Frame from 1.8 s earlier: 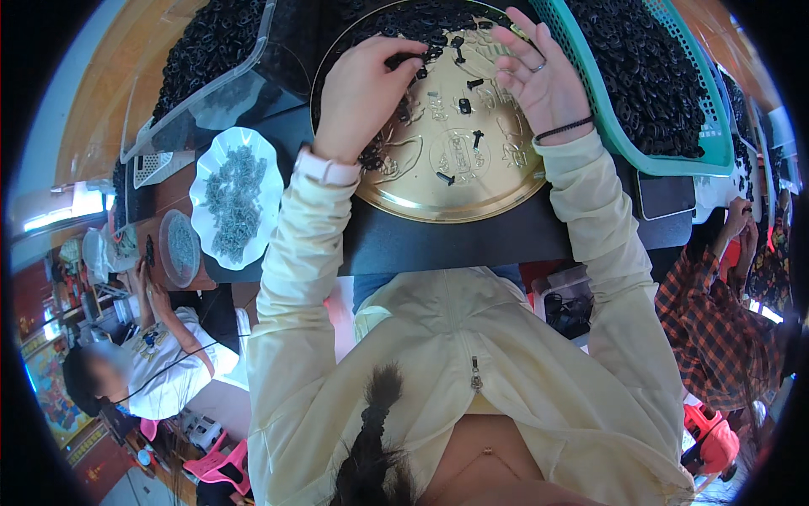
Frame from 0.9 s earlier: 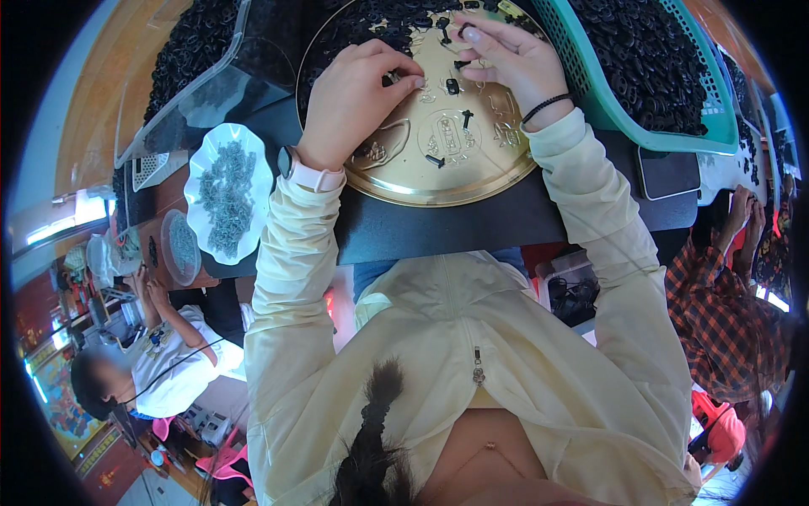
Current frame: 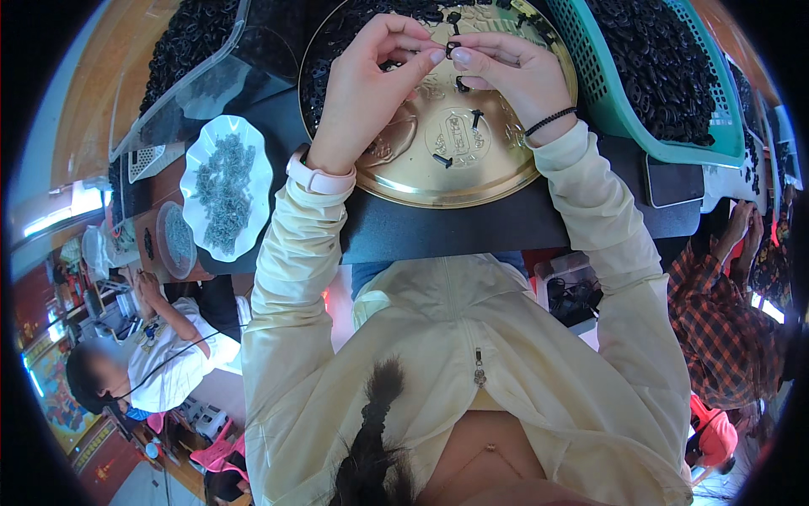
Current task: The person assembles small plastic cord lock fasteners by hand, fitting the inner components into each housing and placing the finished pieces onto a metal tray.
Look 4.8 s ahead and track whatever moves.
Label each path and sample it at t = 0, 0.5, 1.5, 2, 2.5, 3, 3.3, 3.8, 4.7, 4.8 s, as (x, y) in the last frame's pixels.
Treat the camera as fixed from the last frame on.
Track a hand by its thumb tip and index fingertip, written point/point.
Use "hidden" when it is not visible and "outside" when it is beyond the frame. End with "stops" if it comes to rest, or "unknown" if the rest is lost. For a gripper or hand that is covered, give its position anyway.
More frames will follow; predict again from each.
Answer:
black plastic cord lock plunger: (451, 49) (451, 60) (467, 40) (462, 44) (460, 48) (458, 54) (454, 57) (457, 54) (466, 50) (470, 45)
left hand: (439, 59)/(427, 42) (438, 71)/(423, 58) (442, 62)/(433, 55) (452, 56)/(438, 37) (451, 60)/(431, 40) (443, 61)/(426, 44) (447, 65)/(433, 44) (236, 0)/outside unknown
right hand: (462, 57)/(455, 42) (456, 68)/(450, 57) (475, 45)/(469, 32) (470, 49)/(466, 34) (471, 54)/(466, 37) (469, 58)/(464, 43) (461, 64)/(456, 50) (465, 59)/(460, 48) (474, 49)/(466, 42) (475, 47)/(470, 40)

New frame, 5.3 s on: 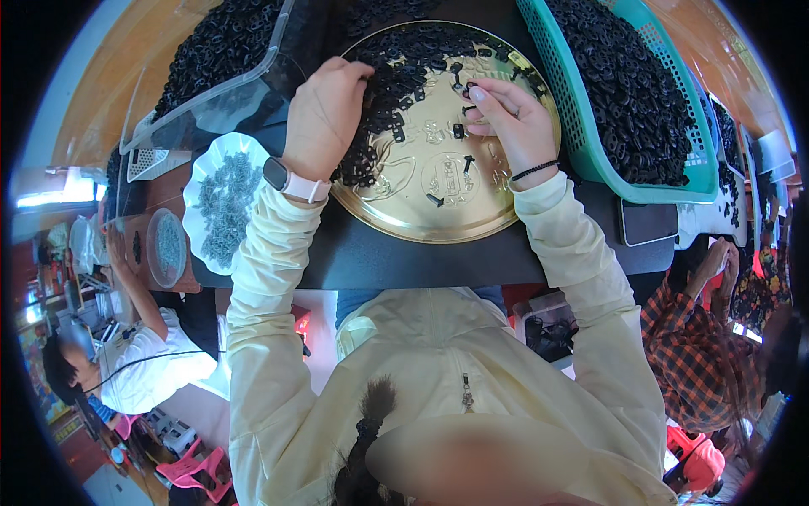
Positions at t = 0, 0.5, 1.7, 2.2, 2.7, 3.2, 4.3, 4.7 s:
black plastic cord lock plunger: (468, 91) (463, 93) (454, 100) (455, 100) hidden hidden hidden hidden
black oval cord lock housing: hidden (409, 69) (442, 93) (445, 98) (454, 110) hidden hidden hidden
black plastic cord lock plunger: hidden hidden hidden hidden hidden (426, 110) (462, 92) (455, 100)
tiny metal spring: hidden hidden hidden hidden hidden hidden (445, 133) (445, 100)
left hand: (362, 86)/(369, 72) (406, 78)/(407, 67) (435, 99)/(441, 93) (434, 98)/(439, 93) (436, 108)/(453, 107) (376, 69)/(389, 61) (439, 137)/(433, 127) (436, 108)/(428, 97)
right hand: (476, 93)/(470, 87) (475, 96)/(467, 84) (462, 106)/(458, 95) (465, 109)/(461, 91) (461, 121)/(438, 96) (582, 54)/(515, 16) (473, 97)/(462, 84) (465, 103)/(456, 88)

